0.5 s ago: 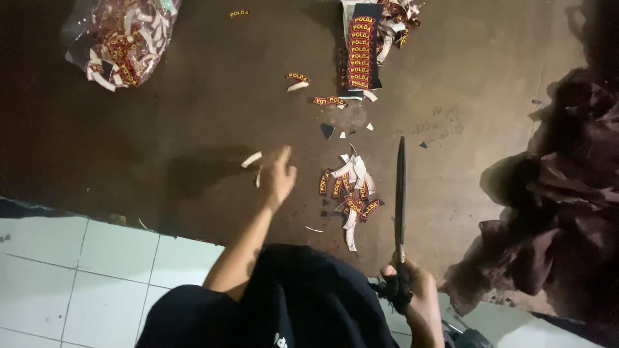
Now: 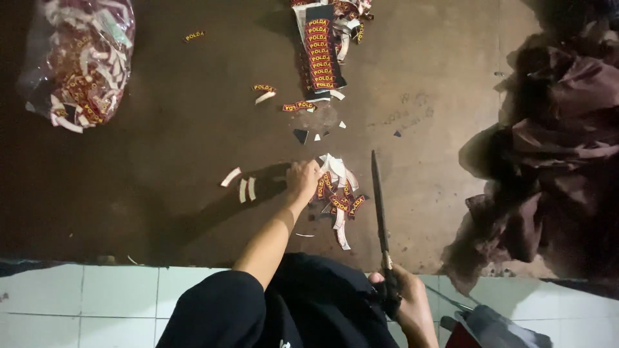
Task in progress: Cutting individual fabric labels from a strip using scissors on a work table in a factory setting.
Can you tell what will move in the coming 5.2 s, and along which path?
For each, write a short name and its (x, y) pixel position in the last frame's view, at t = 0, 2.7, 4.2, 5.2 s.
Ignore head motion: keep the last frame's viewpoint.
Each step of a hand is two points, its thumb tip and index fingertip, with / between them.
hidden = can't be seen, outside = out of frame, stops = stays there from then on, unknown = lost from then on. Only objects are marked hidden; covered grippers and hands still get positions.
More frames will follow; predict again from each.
large black scissors: (384, 244) (377, 234) (353, 260) (343, 260)
curved white-backed fabric label: hidden (334, 237) (297, 236) (287, 242)
left hand: (320, 172)/(317, 172) (331, 256)/(334, 227) (324, 242)/(326, 253) (312, 253)/(316, 255)
right hand: (369, 267)/(372, 282) (376, 272)/(379, 278) (355, 328)/(375, 321) (350, 334)/(344, 305)

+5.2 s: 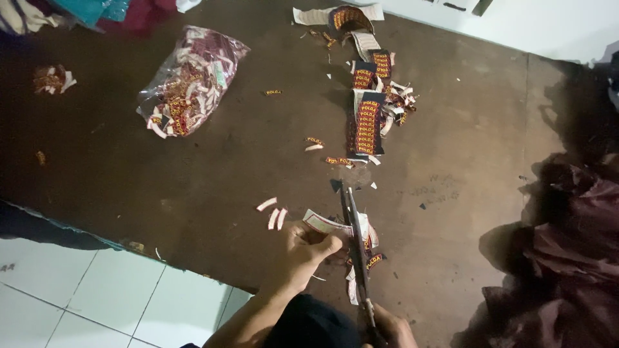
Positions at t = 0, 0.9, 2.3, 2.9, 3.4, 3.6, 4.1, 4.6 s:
curved white-backed fabric label: (327, 224) (331, 222) (334, 212) (341, 212) (341, 212) (342, 213) (341, 212) (345, 219)
left hand: (345, 238)/(347, 240) (351, 231)/(358, 236) (336, 231)/(336, 224) (335, 229)/(326, 207) (336, 230)/(328, 204) (334, 232)/(329, 202) (337, 230)/(330, 205) (346, 238)/(338, 219)
right hand: (354, 332)/(350, 316) (353, 328)/(374, 335) (363, 326)/(357, 325) (363, 333)/(364, 334) (361, 327)/(364, 340) (359, 326)/(366, 336) (356, 331)/(363, 334) (357, 324)/(362, 329)

